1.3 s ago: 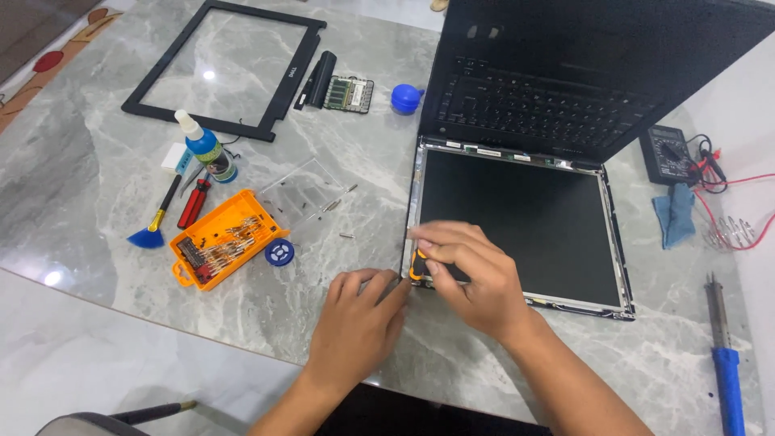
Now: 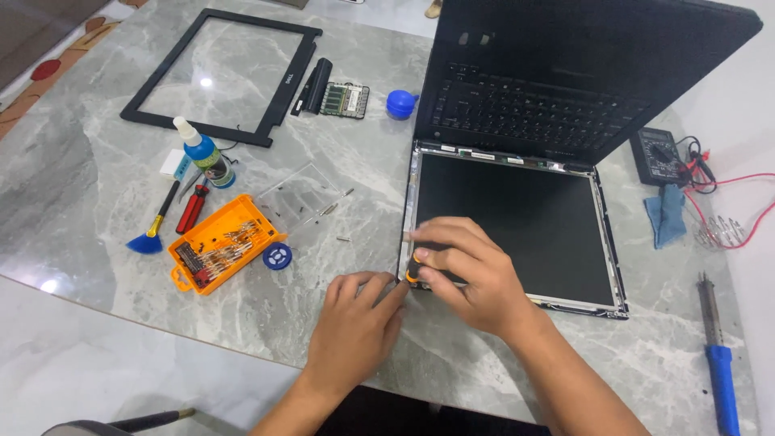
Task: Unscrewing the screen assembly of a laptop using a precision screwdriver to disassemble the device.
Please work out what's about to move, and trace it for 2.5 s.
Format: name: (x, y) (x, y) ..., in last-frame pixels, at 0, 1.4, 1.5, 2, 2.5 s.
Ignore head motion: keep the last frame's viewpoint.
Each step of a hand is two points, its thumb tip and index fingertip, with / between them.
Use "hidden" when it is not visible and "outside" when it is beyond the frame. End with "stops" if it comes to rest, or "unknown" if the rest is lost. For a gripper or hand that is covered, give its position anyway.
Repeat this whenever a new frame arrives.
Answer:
right hand: (422, 265)/(420, 262) (410, 265)/(432, 266) (405, 266)/(427, 269) (401, 256)/(436, 261) (368, 251)/(434, 261)

